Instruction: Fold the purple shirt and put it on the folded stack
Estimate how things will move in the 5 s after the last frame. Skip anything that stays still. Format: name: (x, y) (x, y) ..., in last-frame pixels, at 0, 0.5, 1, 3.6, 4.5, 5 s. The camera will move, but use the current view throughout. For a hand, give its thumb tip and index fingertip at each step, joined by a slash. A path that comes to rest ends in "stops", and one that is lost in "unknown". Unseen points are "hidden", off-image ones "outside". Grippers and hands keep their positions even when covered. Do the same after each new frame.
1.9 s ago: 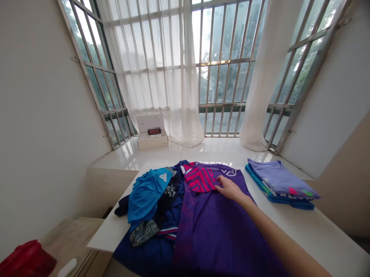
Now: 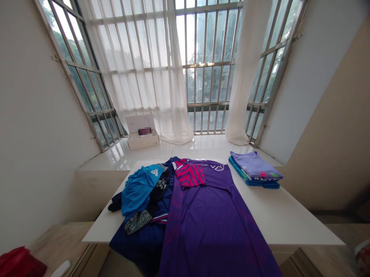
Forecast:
purple shirt: (208, 215) (208, 215) (211, 210) (220, 215) (213, 208) (214, 206)

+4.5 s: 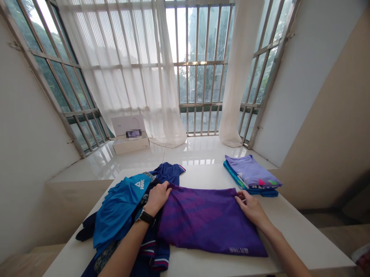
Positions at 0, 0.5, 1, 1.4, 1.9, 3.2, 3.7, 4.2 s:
purple shirt: (208, 219) (208, 218) (204, 211) (206, 209) (203, 195) stops
left hand: (170, 188)/(168, 187) (194, 223)/(191, 203) (218, 252)/(206, 224) (203, 229)/(204, 205) (200, 229)/(199, 205) (186, 195)/(188, 195) (193, 235)/(194, 222) (190, 208)/(193, 208)
right hand: (237, 197)/(237, 196) (217, 227)/(220, 207) (217, 195)/(212, 183) (204, 198)/(208, 186) (206, 182)/(204, 174) (196, 209)/(194, 205) (199, 194)/(200, 199) (199, 196)/(199, 194)

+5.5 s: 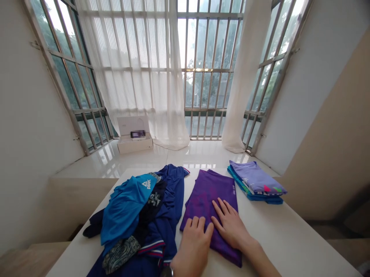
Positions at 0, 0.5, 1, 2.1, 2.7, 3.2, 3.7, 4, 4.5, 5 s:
purple shirt: (212, 209) (230, 228) (241, 220) (209, 199) (206, 200) (206, 197) (208, 197) (206, 197) (208, 198) (209, 201)
left hand: (210, 238)/(212, 224) (215, 248)/(207, 238) (206, 208)/(209, 199) (222, 245)/(221, 229) (219, 223)/(219, 222) (216, 213)/(219, 214) (219, 235)/(224, 229) (217, 240)/(220, 234) (214, 240)/(217, 237) (212, 233)/(211, 234)
right hand: (211, 217)/(213, 202) (232, 233)/(234, 224) (261, 242)/(260, 231) (242, 242)/(235, 231) (236, 221)/(233, 217) (223, 235)/(220, 238) (228, 229)/(233, 224) (230, 231)/(226, 222) (228, 244)/(224, 236) (225, 245)/(224, 237)

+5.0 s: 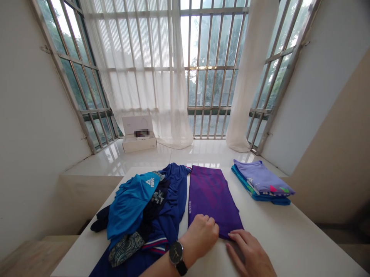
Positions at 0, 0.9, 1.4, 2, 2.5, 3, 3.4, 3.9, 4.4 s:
left hand: (215, 232)/(215, 233) (204, 233)/(205, 236) (202, 222)/(196, 226) (201, 207)/(193, 209) (200, 201)/(193, 206) (198, 197)/(195, 202) (199, 199)/(195, 202) (198, 198)/(193, 202) (194, 199)/(196, 195)
right hand: (229, 244)/(228, 236) (233, 236)/(229, 230) (233, 229)/(231, 228) (228, 212)/(229, 217) (246, 203)/(241, 218) (255, 203)/(236, 212) (230, 210)/(233, 214) (233, 210)/(237, 216) (233, 212)/(238, 214)

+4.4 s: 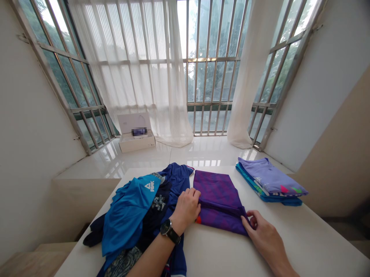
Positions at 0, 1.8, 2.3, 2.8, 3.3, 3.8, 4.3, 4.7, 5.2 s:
purple shirt: (219, 202) (233, 231) (222, 210) (219, 202) (219, 197) (218, 201) (222, 206) stops
left hand: (199, 203)/(200, 199) (218, 233)/(207, 231) (227, 242)/(232, 242) (214, 232)/(212, 221) (211, 216)/(210, 217) (214, 226)/(213, 213) (210, 203)/(206, 211) (205, 202)/(201, 208) (203, 204)/(199, 206)

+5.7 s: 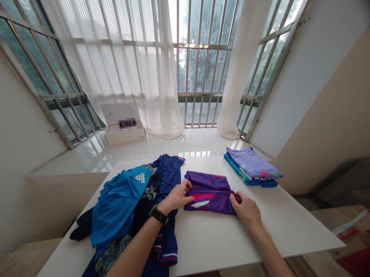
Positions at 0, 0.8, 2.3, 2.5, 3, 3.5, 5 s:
purple shirt: (209, 193) (208, 192) (205, 208) (206, 206) (206, 200) stops
left hand: (193, 199)/(191, 189) (196, 198)/(194, 190) (181, 191)/(189, 190) (191, 200)/(192, 196) (191, 192)/(191, 192) (191, 191)/(190, 192) (184, 191)/(183, 185)
right hand: (231, 194)/(233, 201) (229, 197)/(227, 195) (196, 212)/(191, 205) (200, 207)/(196, 197) (202, 199)/(202, 196) (205, 193)/(208, 195) (210, 194)/(214, 195)

